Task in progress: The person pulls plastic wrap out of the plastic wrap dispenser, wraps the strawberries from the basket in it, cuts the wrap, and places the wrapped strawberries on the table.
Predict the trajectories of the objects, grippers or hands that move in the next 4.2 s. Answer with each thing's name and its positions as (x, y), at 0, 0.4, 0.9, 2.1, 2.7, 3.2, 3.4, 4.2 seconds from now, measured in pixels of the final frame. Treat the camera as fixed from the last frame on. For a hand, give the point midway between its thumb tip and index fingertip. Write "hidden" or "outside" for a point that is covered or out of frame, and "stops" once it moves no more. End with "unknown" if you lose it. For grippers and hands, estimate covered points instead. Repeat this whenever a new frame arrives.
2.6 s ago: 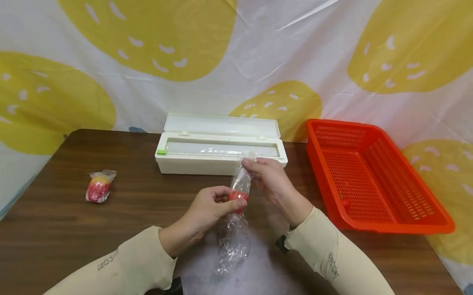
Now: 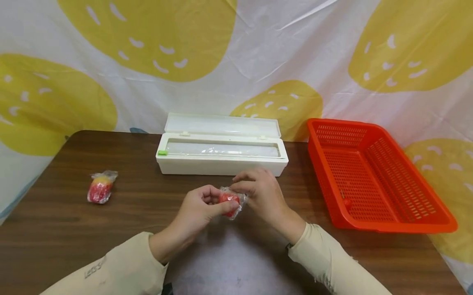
red strawberry in plastic wrap: (230, 203) (232, 209) (229, 201) (227, 203) (228, 204) (227, 211) (227, 215) (221, 218)
left hand: (228, 197) (230, 203) (228, 193) (226, 196) (224, 196) (225, 207) (221, 209) (216, 214)
right hand: (229, 188) (240, 166) (228, 182) (220, 198) (224, 201) (222, 206) (220, 210) (221, 215)

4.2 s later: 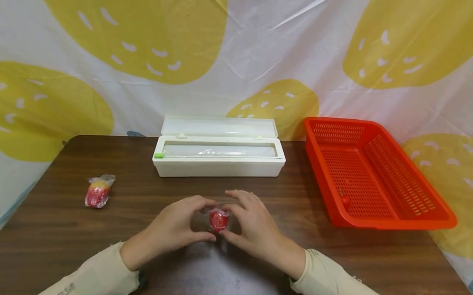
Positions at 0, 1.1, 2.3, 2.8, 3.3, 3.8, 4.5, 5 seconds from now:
red strawberry in plastic wrap: (219, 219) (129, 179) (127, 189) hidden hidden hidden hidden hidden
clear plastic wrap sheet: hidden hidden hidden hidden (221, 153) (223, 148) (225, 146) (221, 141)
left hand: (214, 215) (139, 179) (133, 186) (161, 171) (185, 158) (183, 151) (179, 147) (175, 150)
right hand: (219, 216) (234, 205) (238, 207) (246, 186) (263, 151) (259, 144) stops

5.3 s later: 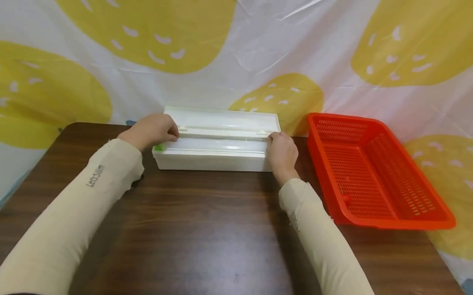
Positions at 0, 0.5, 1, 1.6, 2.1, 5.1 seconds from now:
clear plastic wrap sheet: (223, 134) (223, 133) (223, 133) (224, 135) (224, 135) (216, 213)
left hand: (179, 140) (178, 134) (178, 129) (182, 134) (180, 130) (163, 272)
right hand: (263, 139) (263, 139) (266, 137) (266, 137) (266, 137) (264, 265)

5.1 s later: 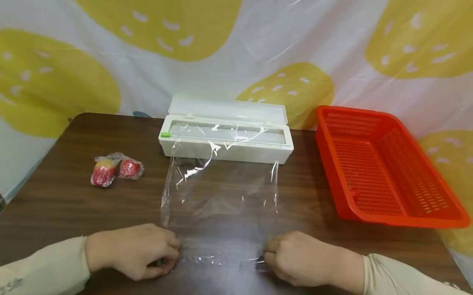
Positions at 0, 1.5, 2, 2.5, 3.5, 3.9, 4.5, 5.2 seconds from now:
red strawberry: (355, 194) hidden hidden (297, 160) (223, 264) stops
clear plastic wrap sheet: (221, 205) (227, 222) (226, 221) (227, 222) (226, 215) (226, 212) (226, 207) (229, 206)
left hand: (169, 259) (194, 275) (200, 278) (215, 220) (219, 260) (218, 263) (224, 258) (219, 253)
right hand: (267, 257) (349, 195) unknown

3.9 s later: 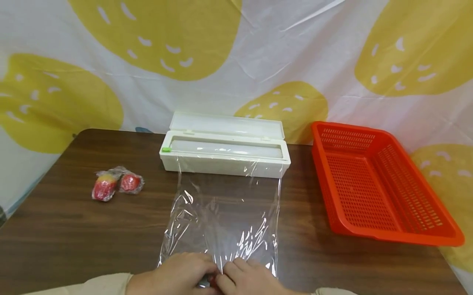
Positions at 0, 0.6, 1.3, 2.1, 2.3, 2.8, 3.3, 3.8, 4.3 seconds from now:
red strawberry: (222, 279) (224, 281) (222, 280) (231, 267) (230, 262) (230, 251) (233, 248) stops
clear plastic wrap sheet: (225, 225) (224, 220) (227, 218) (229, 212) (229, 210) (229, 206) stops
left hand: (216, 277) (222, 272) (217, 266) (227, 257) (227, 254) (228, 245) stops
right hand: (216, 272) (221, 270) (222, 268) (233, 252) (233, 249) (231, 248) (236, 242) (256, 222) (255, 223)

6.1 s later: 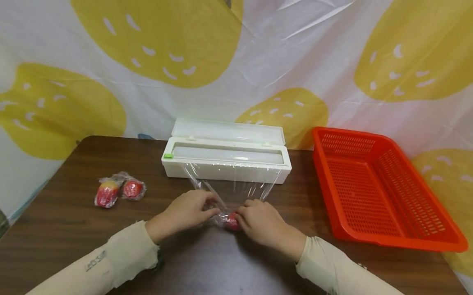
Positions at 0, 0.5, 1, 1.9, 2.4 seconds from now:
red strawberry: (233, 221) (237, 217) (236, 209) (234, 196) (235, 197)
clear plastic wrap sheet: (231, 192) (228, 186) (233, 179) (231, 188) (225, 193)
left hand: (219, 203) (234, 212) (236, 197) (214, 166) unknown
right hand: (233, 211) (239, 188) (238, 196) (234, 185) unknown

